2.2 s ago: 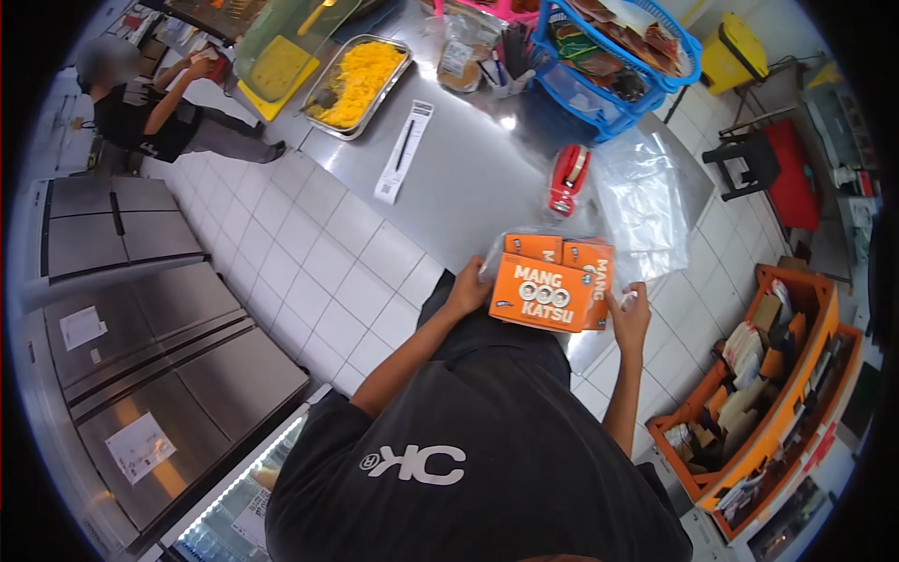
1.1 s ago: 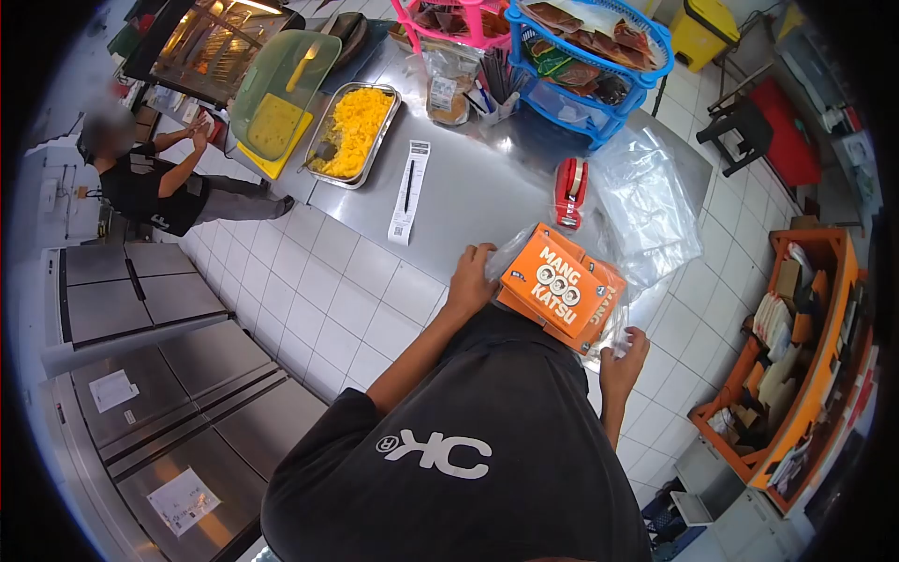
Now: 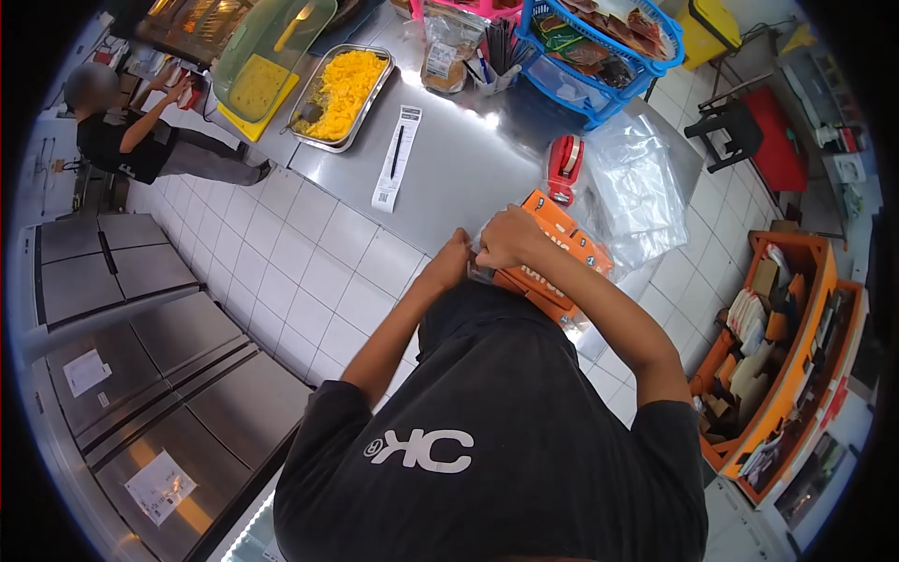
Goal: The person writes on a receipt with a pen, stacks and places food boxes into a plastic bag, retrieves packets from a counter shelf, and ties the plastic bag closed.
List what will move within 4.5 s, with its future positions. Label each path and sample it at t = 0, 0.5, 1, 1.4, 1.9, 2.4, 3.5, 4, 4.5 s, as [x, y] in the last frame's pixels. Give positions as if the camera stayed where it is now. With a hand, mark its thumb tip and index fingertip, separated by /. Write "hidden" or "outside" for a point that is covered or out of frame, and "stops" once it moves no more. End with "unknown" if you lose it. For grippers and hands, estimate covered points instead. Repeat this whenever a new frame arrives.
clear plastic bag: [545, 264] [545, 270] [551, 264] [552, 259] [551, 261] [551, 259] [557, 251] stops
left hand: [460, 259]/[473, 257] [494, 230]/[498, 233] [518, 187]/[522, 199] [506, 248]/[502, 234] [588, 303]/[612, 275] [593, 321]/[616, 293] [618, 315]/[620, 302] [641, 334]/[641, 323] [632, 321]/[631, 310]
right hand: [484, 260]/[501, 251] [495, 239]/[494, 239] [511, 233]/[515, 223] [577, 251]/[578, 238] [626, 300]/[621, 298] [624, 294]/[631, 282] [633, 287]/[643, 277] [653, 295]/[654, 298] [658, 275]/[661, 277]

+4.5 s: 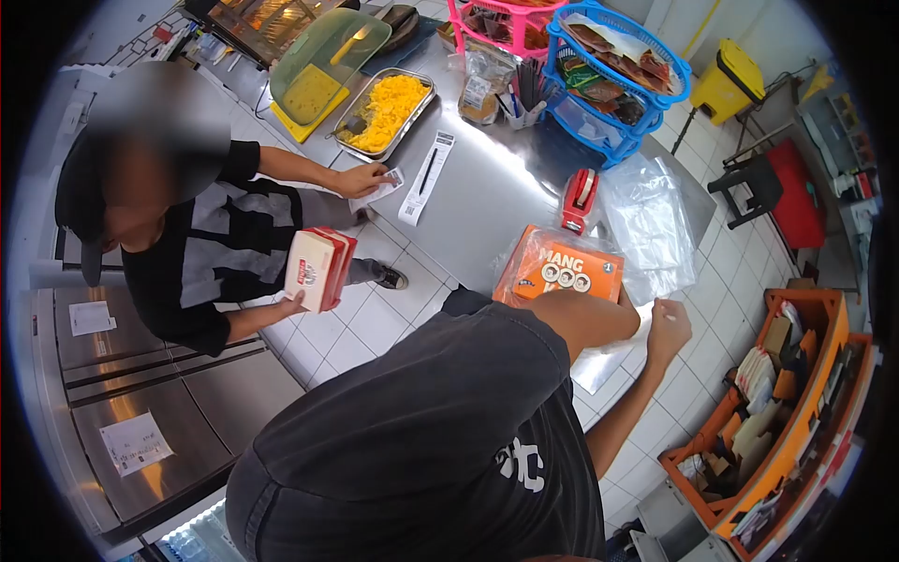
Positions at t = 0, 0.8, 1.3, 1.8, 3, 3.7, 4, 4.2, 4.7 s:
clear plastic bag: [569, 274] [567, 285] [592, 297] [575, 296] [571, 290] [569, 277] [574, 274] [572, 274] [564, 284]
stack of orange Mang Katsu boxes: [565, 274] [565, 274] [569, 285] [549, 273] stops
left hand: [632, 350]/[632, 341] [627, 337]/[626, 330] [571, 264]/[576, 241] [613, 286]/[614, 278] [620, 296]/[621, 295] [613, 300]/[612, 297] [608, 296]/[610, 291] [607, 290]/[621, 271] [497, 261]/[508, 244]
right hand: [659, 301]/[662, 304] [645, 324]/[659, 317] [651, 307]/[662, 300] [633, 264]/[637, 261] [640, 252]/[643, 261] [644, 238]/[650, 244] [644, 261]/[655, 244] [641, 321]/[659, 286] [640, 322]/[658, 294]

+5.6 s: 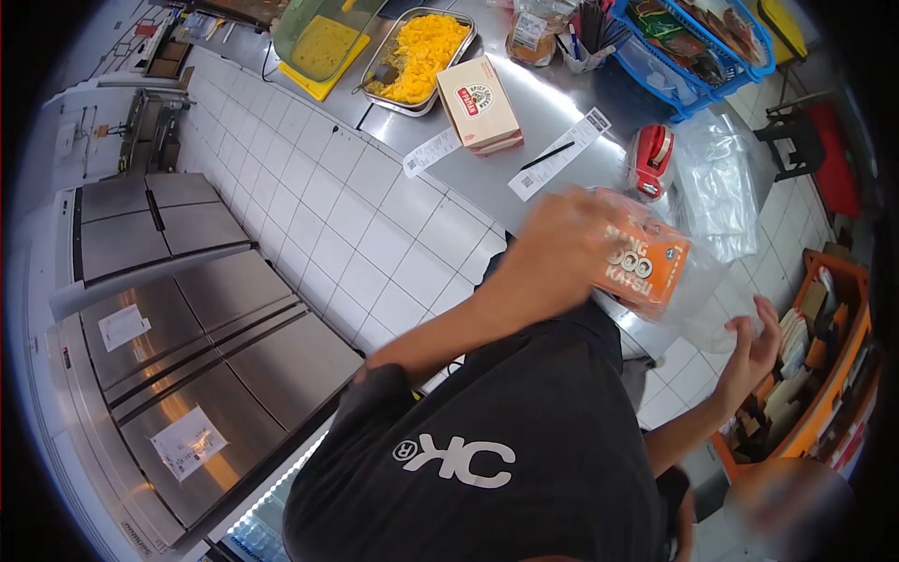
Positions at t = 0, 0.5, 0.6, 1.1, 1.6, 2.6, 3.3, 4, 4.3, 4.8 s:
clear plastic bag: [649, 267] [670, 277] [673, 274] [655, 261] [690, 285] [598, 240] [582, 230] [597, 237] [592, 243] [608, 232]
stack of orange Mang Katsu boxes: [632, 261] [652, 265] [655, 264] [640, 260] [644, 265] [596, 254] [624, 267] [618, 263] stops
left hand: [593, 253]/[626, 238] [629, 275]/[614, 261] [643, 307]/[624, 291] [636, 242]/[649, 218] [643, 249]/[624, 248] [602, 192]/[602, 192] [534, 222]/[537, 197] [535, 204]/[533, 190] [512, 244]/[526, 233] [536, 225]/[534, 223]
right hand: [744, 323]/[762, 300] [751, 342]/[766, 327] [754, 344]/[769, 331] [706, 309]/[737, 286] [735, 343]/[746, 338] [612, 302]/[650, 278] [584, 223]/[563, 220] [545, 236]/[544, 240] [548, 222]/[546, 224] [557, 210]/[554, 211]

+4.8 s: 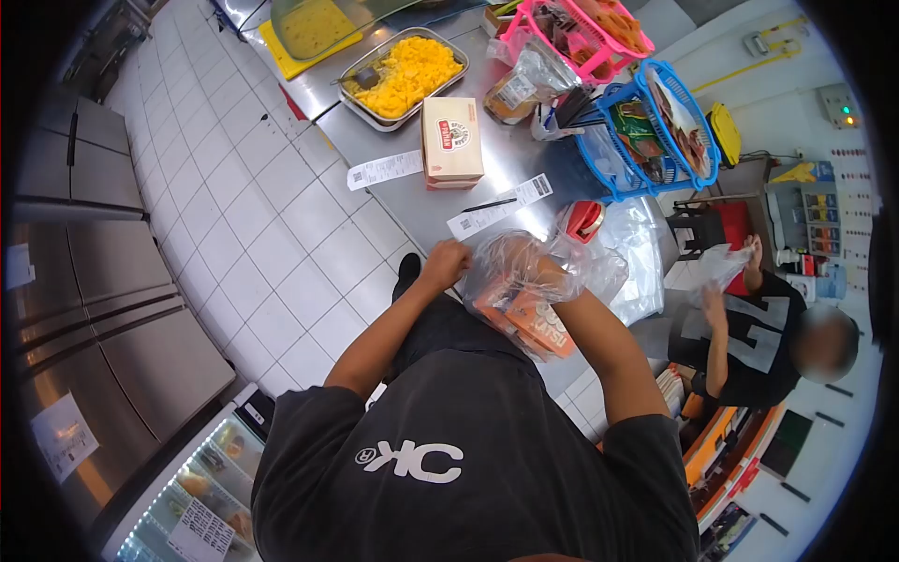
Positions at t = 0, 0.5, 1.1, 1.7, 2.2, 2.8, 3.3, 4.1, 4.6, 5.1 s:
clear plastic bag: [537, 284] [561, 283] [633, 310] [617, 337] [626, 341] [579, 289] [622, 316] [577, 298] [589, 263] [577, 236]
stack of orange Mang Katsu boxes: [527, 312] [527, 312] [578, 312] [532, 302] [534, 302] [522, 285] [543, 296] [532, 284] stops
left hand: [466, 266]/[466, 263] [477, 257]/[476, 255] [486, 247]/[489, 233] [628, 319]/[642, 290] [657, 379]/[654, 382] [649, 396]/[657, 385] [572, 320]/[595, 261] [561, 302]/[595, 261] [591, 294]/[600, 290] [511, 197]/[521, 222]
right hand: [498, 256]/[493, 256] [512, 259]/[507, 255] [609, 323]/[609, 309] [562, 351]/[557, 346] [559, 325]/[550, 328] [553, 326]/[560, 323] [600, 342]/[620, 342] [576, 332]/[592, 337] [646, 344]/[649, 344] [596, 178]/[588, 167]

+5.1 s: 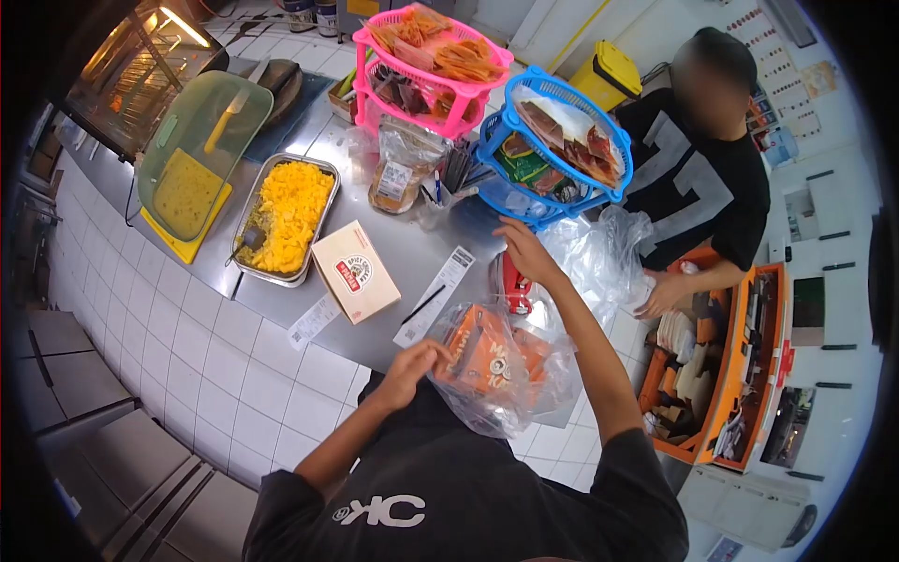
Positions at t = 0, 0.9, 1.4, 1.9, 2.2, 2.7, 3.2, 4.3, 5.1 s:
clear plastic bag: [503, 365] [493, 376] [503, 399] [503, 399] [503, 399] [516, 404] [462, 395] [507, 394] [505, 372]
small clear plastic packet: hidden [489, 222] [489, 303] [603, 412] [575, 433] [481, 368] hidden hidden hidden
left hand: [429, 350]/[449, 359] [419, 368]/[432, 369] [487, 328]/[463, 233] [581, 442]/[593, 410] [493, 415]/[512, 372] [488, 399]/[495, 359] [406, 384]/[410, 365] [428, 421]/[430, 406] [464, 389]/[456, 388]
right hand: [509, 240]/[496, 233] [510, 241]/[511, 232] [524, 323]/[510, 306] [595, 411]/[592, 387] [601, 433]/[592, 423] [448, 369]/[446, 350] [503, 221]/[496, 217] [522, 203]/[512, 193] [451, 362]/[445, 352]

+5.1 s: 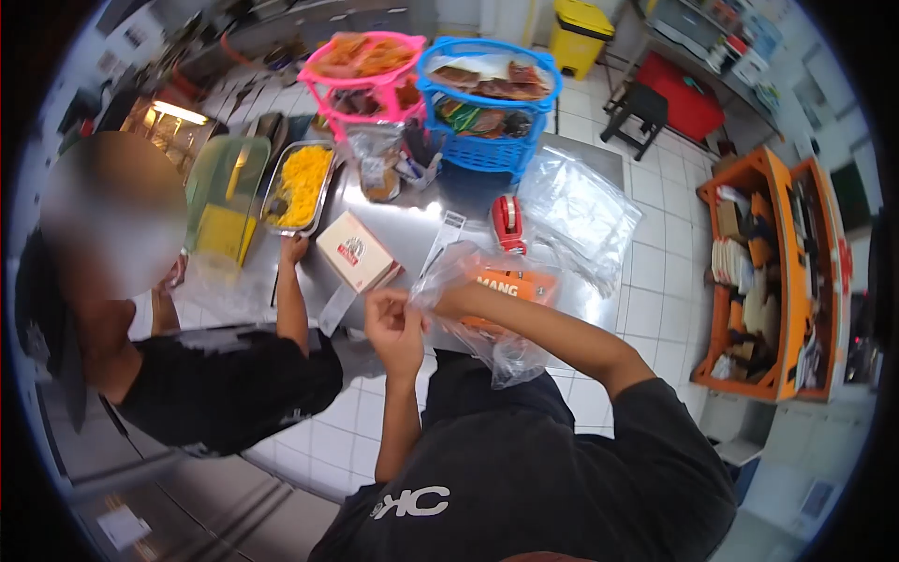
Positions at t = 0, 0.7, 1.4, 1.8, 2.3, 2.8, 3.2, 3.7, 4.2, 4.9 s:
bunch of red and white sauce packets: hidden hidden hidden hidden hidden hidden hidden [742, 186] [744, 161] [779, 170]
left hand: [414, 301]/[403, 298] [673, 409]/[674, 406] [671, 293]/[655, 284] [731, 231]/[725, 230] [739, 228]/[738, 233] [750, 209]/[752, 211] [750, 209]/[752, 212] [748, 208]/[749, 212] [738, 157]/[734, 157] [774, 166]/[760, 161]
right hand: [432, 299]/[427, 292] [692, 372]/[691, 361] [750, 275]/[746, 266] [762, 233]/[759, 225] [734, 187]/[733, 185] [729, 187]/[732, 185] [733, 187]/[737, 186] [748, 191]/[751, 191] [750, 159]/[751, 160] [782, 165]/[783, 163]

